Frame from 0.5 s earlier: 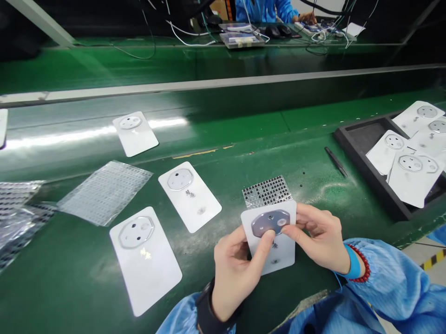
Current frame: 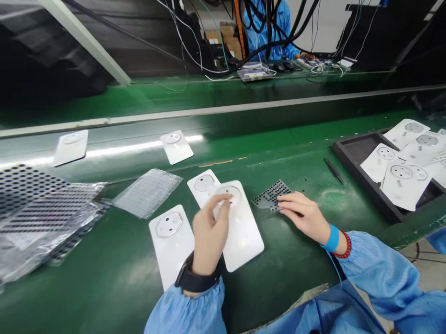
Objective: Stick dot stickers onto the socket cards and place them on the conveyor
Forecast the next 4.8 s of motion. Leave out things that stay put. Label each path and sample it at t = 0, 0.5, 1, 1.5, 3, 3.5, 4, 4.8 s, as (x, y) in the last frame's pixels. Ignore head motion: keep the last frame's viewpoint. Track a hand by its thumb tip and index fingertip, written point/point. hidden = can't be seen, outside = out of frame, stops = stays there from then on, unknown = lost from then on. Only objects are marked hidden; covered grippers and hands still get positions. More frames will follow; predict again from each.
white socket card: (238, 225) (282, 244) (282, 244) (248, 220) (270, 245) (261, 214) (404, 187) (402, 185)
sheet of black dot stickers: (273, 197) (273, 198) (274, 201) (280, 208) (287, 203) (287, 203) (287, 203) (284, 217)
left hand: (232, 201)/(232, 190) (277, 217)/(282, 228) (272, 215)/(263, 237) (243, 208)/(234, 201) (265, 225)/(267, 232) unknown
right hand: (282, 210)/(276, 210) (282, 216)/(273, 215) (277, 222)/(273, 227) (282, 210)/(280, 214) (276, 230)/(279, 197) (260, 233)/(259, 210) (414, 183)/(423, 186) (283, 226)/(271, 215)

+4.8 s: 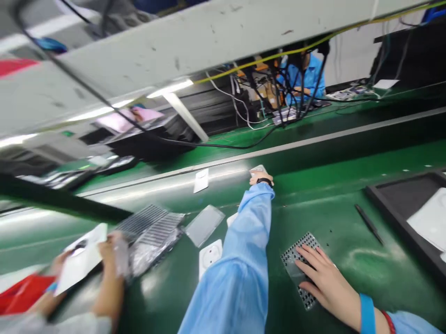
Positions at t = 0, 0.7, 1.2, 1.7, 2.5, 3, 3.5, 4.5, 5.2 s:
white socket card: hidden hidden (268, 241) (274, 271) (274, 271) (270, 267) (279, 300) (274, 301) (266, 296)
sheet of black dot stickers: (305, 269) (309, 261) (304, 271) (297, 284) (295, 296) (295, 281) stops

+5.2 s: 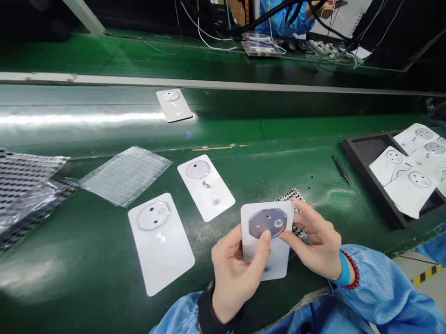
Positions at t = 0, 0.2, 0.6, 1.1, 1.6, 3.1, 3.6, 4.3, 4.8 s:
white socket card: (267, 239) (270, 240) (249, 228) (268, 233) (280, 247) (283, 259) (282, 255) (279, 248) (278, 261)
left hand: (270, 231)/(272, 227) (272, 230)/(274, 227) (248, 207)/(244, 200) (265, 214)/(269, 209) (271, 229)/(281, 234) (269, 239)/(282, 240) (269, 238)/(279, 243) (266, 246)/(276, 258) (270, 250)/(282, 252)
right hand: (283, 233)/(297, 198) (281, 234)/(294, 197) (315, 185)/(312, 184) (310, 192)/(308, 195) (278, 220)/(271, 225) (285, 228)/(272, 230) (283, 230)/(274, 234) (278, 242)/(284, 211) (277, 252)/(284, 230)

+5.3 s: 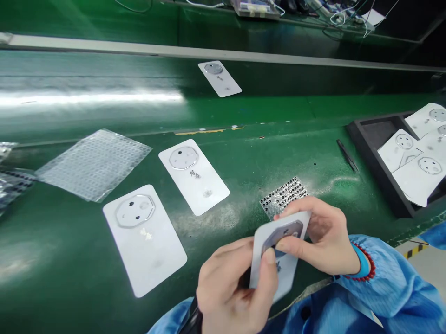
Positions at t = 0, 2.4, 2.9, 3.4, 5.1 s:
white socket card: (278, 255) (420, 177) stops
white socket card: (220, 78) (262, 74) (275, 187) (281, 229) (289, 237)
left hand: (267, 250)/(270, 278) (268, 62)/(261, 62) (280, 191)/(252, 170) (276, 203)/(271, 192) (280, 222)/(267, 196)
right hand: (275, 248)/(279, 223) (323, 169)/(318, 170) (311, 165)/(311, 169) (314, 170)/(311, 175) (292, 212)/(295, 172)

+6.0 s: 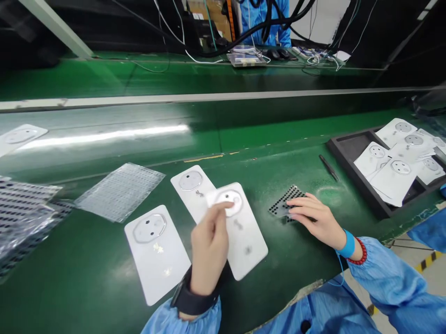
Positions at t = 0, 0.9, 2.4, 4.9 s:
white socket card: hidden (266, 237) (251, 238) (407, 165)
sheet of black dot stickers: (287, 204) (278, 226) (286, 206) (286, 206)
right hand: (293, 219)/(288, 218) (268, 223)/(262, 224) (265, 225)/(252, 229) (403, 157)/(399, 155)

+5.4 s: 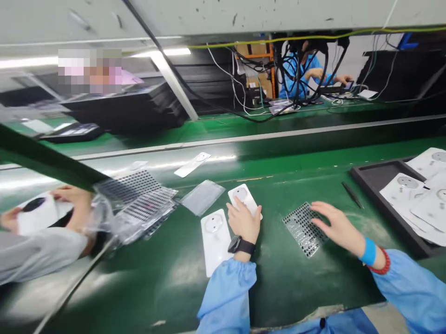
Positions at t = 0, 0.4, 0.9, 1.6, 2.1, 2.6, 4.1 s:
white socket card: (192, 164) (192, 164) (192, 164) (192, 164) (210, 159) hidden (290, 236)
sheet of black dot stickers: (306, 228) (308, 227) (302, 222) (304, 233) hidden hidden (307, 211)
left hand: (258, 206)/(236, 198) (257, 208)/(243, 198) (299, 221)/(302, 226) (280, 216)/(277, 218) (217, 158)/(212, 156) unknown
right hand: (318, 218)/(314, 208) (302, 231)/(296, 227) (304, 225)/(298, 222) (303, 229)/(297, 229) unknown

